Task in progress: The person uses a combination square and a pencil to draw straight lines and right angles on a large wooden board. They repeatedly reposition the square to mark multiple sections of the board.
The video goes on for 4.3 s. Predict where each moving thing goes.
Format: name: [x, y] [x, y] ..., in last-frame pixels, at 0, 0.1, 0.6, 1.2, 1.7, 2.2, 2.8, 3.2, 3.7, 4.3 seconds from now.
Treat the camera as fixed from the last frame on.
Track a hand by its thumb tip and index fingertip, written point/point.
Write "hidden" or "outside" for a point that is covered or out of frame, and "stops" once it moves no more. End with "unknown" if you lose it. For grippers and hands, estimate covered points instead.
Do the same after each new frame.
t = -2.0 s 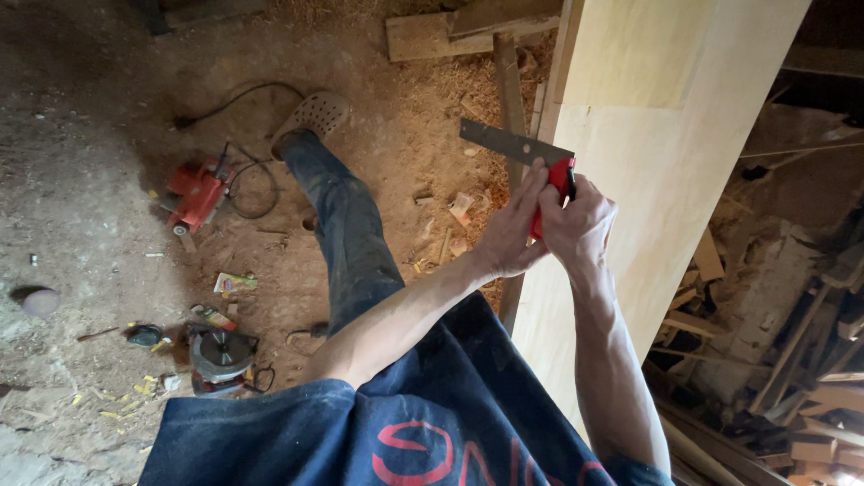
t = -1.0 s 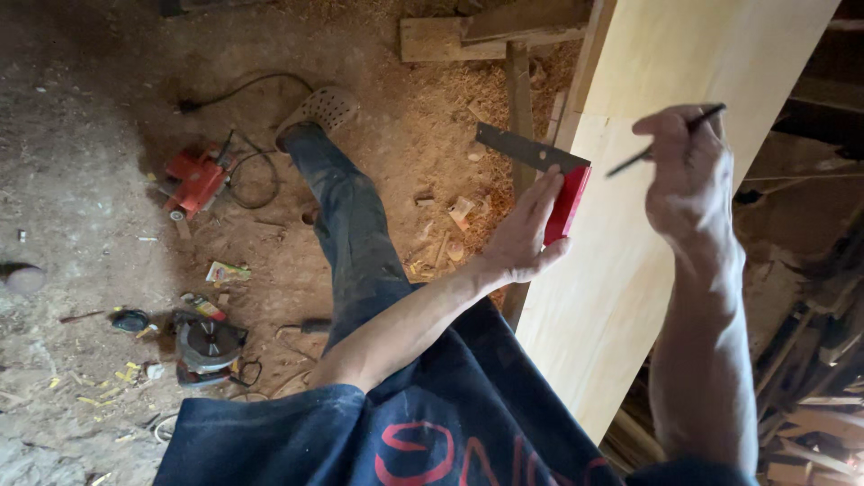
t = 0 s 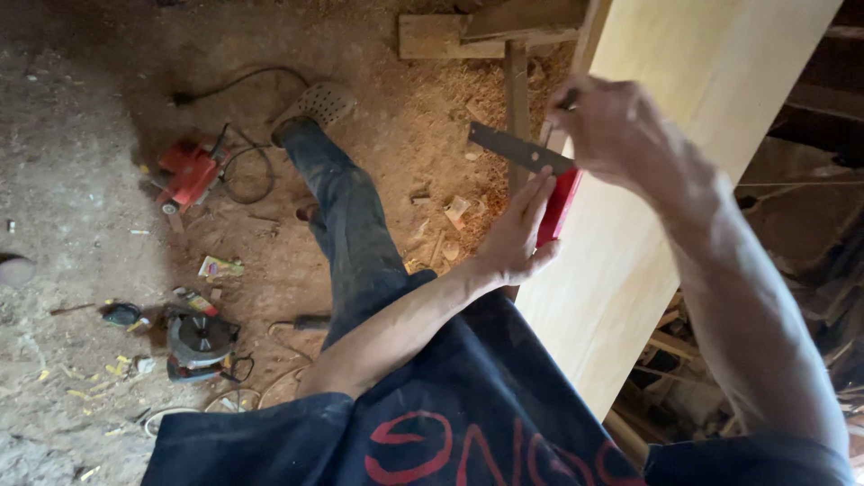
metal square with red handle: [528, 154] [528, 154] [531, 149] [534, 146] [535, 145] [534, 144] [534, 143] [532, 145] [535, 147] [382, 130]
black pencil: [567, 101] [547, 119] [602, 109] [606, 141] [603, 142] [601, 143] [646, 88] [554, 98] [631, 110] [607, 299]
left hand: [562, 242]/[548, 178] [560, 243]/[546, 177] [562, 234]/[547, 172] [566, 227]/[546, 167] [567, 225]/[548, 165] [567, 224]/[548, 164] [567, 223]/[548, 164] [567, 225]/[549, 167] [558, 223]/[547, 162] [390, 165]/[381, 160]
right hand: [563, 119]/[553, 115] [545, 143]/[549, 142] [584, 119]/[598, 139] [571, 167]/[597, 165] [571, 165]/[594, 166] [567, 163]/[589, 164] [637, 78]/[627, 84] [545, 106]/[561, 120] [629, 96]/[620, 112] [633, 299]/[614, 293]

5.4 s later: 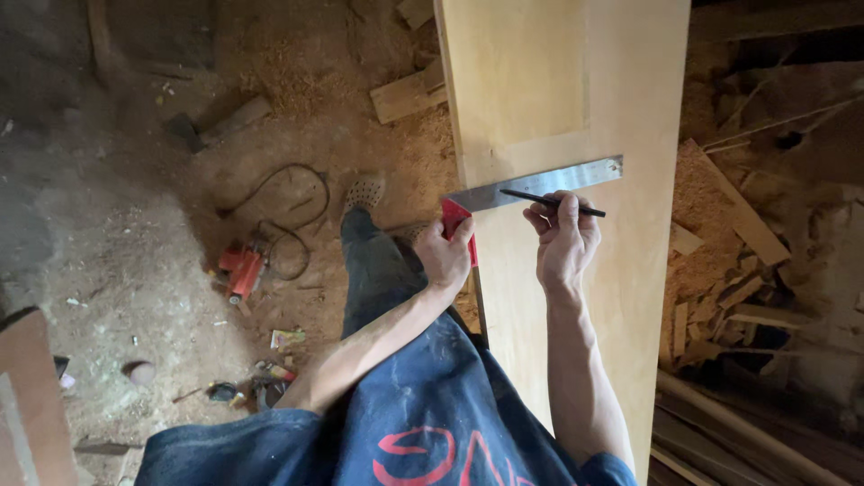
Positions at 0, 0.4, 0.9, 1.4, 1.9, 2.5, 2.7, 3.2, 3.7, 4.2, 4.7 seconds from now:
metal square with red handle: [520, 188] [519, 185] [511, 190] [511, 190] [494, 191] [518, 187] [515, 187] [518, 177] [518, 177] [504, 183] [499, 179]
black pencil: [552, 203] [538, 201] [523, 187] [557, 172] [547, 178] [486, 203] [556, 184] [551, 200] [538, 197] [516, 169] hidden
left hand: [471, 220]/[458, 228] [470, 219]/[457, 226] [469, 219]/[454, 219] [466, 219]/[446, 223] [459, 220]/[438, 220] [461, 214]/[446, 223] [469, 217]/[451, 220] [473, 208]/[454, 209] [470, 207]/[452, 207] [468, 208]/[450, 214] [461, 207]/[435, 211]
right hand: [572, 199]/[558, 198] [555, 197]/[543, 194] [533, 182]/[526, 180] [565, 161]/[562, 166] [552, 181]/[553, 174] [475, 211]/[478, 200] [568, 178]/[559, 177] [568, 192]/[556, 196] [553, 188]/[544, 191] [526, 164]/[520, 167] [603, 147]/[602, 144]

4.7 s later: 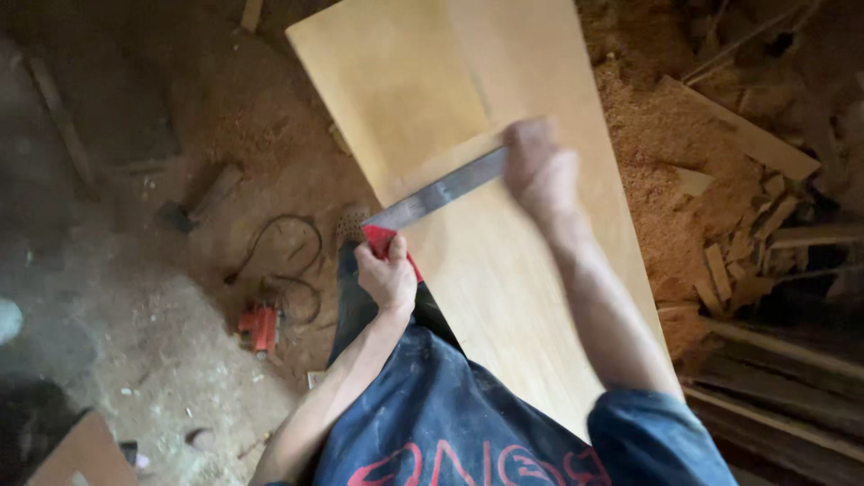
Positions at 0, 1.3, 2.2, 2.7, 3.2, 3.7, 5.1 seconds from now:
metal square with red handle: [432, 197] [547, 148] [549, 142] [546, 142] [547, 143] [525, 158] [544, 135]
black pencil: hidden [629, 125] [644, 120] [642, 122] [648, 117] [574, 112] [646, 116]
left hand: [400, 236]/[380, 245] [561, 204]/[553, 161] [567, 202]/[554, 155] [566, 203]/[553, 155] [567, 201]/[553, 155] [567, 201]/[554, 153] [570, 199]/[549, 148]
right hand: [514, 142]/[513, 140] [609, 138]/[628, 145] [612, 133]/[640, 142] [611, 140]/[640, 143] [628, 124]/[634, 133] [575, 100]/[568, 113] [613, 129]/[638, 132]

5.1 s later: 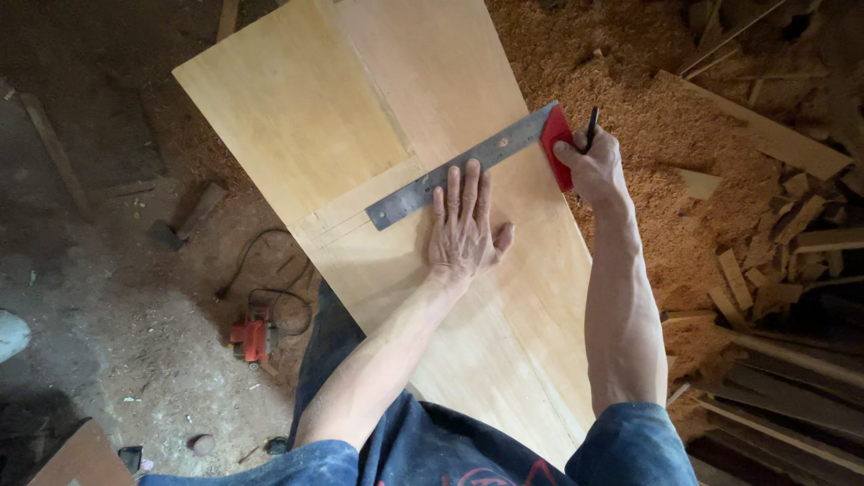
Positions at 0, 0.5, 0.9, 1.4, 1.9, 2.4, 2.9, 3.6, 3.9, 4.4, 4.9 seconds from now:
metal square with red handle: [479, 157] [479, 158] [479, 157] [467, 163] [491, 161] [556, 472] [517, 436] [510, 404] [510, 403] stops
black pencil: [591, 132] [587, 134] [583, 134] [491, 124] [583, 146] outside [446, 482] [431, 440] [432, 439] [432, 439] [428, 469]
left hand: [509, 226]/[481, 172] [508, 226]/[480, 172] [507, 226]/[481, 172] [507, 223]/[481, 171] [502, 232]/[484, 181] [496, 343]/[515, 346] [490, 447]/[516, 450] [428, 425]/[473, 433] [429, 423]/[472, 429] [428, 425]/[472, 429] [423, 416]/[469, 424]
right hand: [558, 147]/[583, 151] [556, 150]/[581, 152] [556, 151]/[580, 153] [496, 112]/[485, 123] [558, 153]/[571, 144] outside [454, 458]/[438, 481] [445, 417]/[427, 435] [447, 416]/[427, 433] [447, 417]/[427, 434] [451, 485]/[453, 471]

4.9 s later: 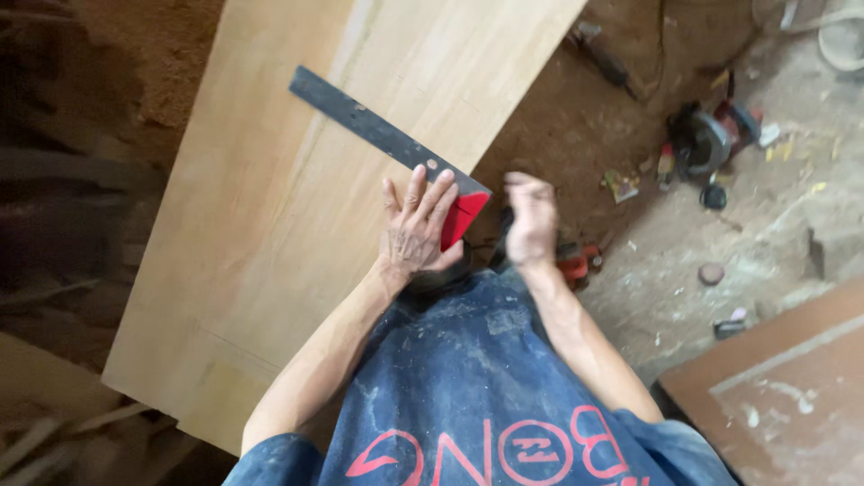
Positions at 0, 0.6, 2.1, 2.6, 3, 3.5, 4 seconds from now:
metal square with red handle: [402, 147] [372, 126] [414, 138] stops
black pencil: [505, 229] [352, 72] [515, 188] stops
left hand: [462, 240]/[453, 184] [460, 252]/[447, 176] [473, 218]/[462, 169] [473, 222]/[463, 170] [472, 220]/[462, 170] [473, 222]/[464, 169] [472, 228]/[464, 169]
right hand: [525, 185]/[514, 182] [345, 74]/[343, 68] [477, 192]/[501, 200] stops

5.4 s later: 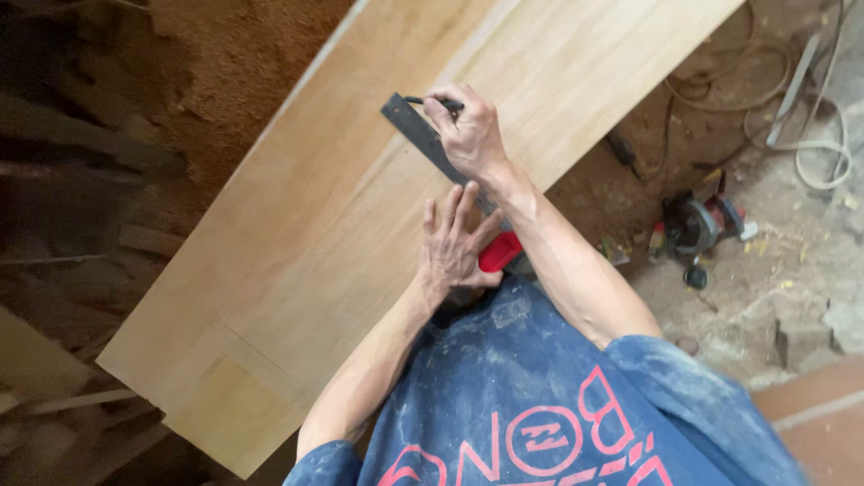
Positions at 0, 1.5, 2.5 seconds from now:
metal square with red handle: [440, 154] [355, 106] [366, 106]
black pencil: [433, 103] [485, 151] [508, 133]
left hand: [495, 277]/[500, 210] [285, 70]/[279, 53] [308, 66]/[303, 60]
right hand: [427, 97]/[430, 97] [550, 119]/[512, 133] [541, 127]/[528, 130]

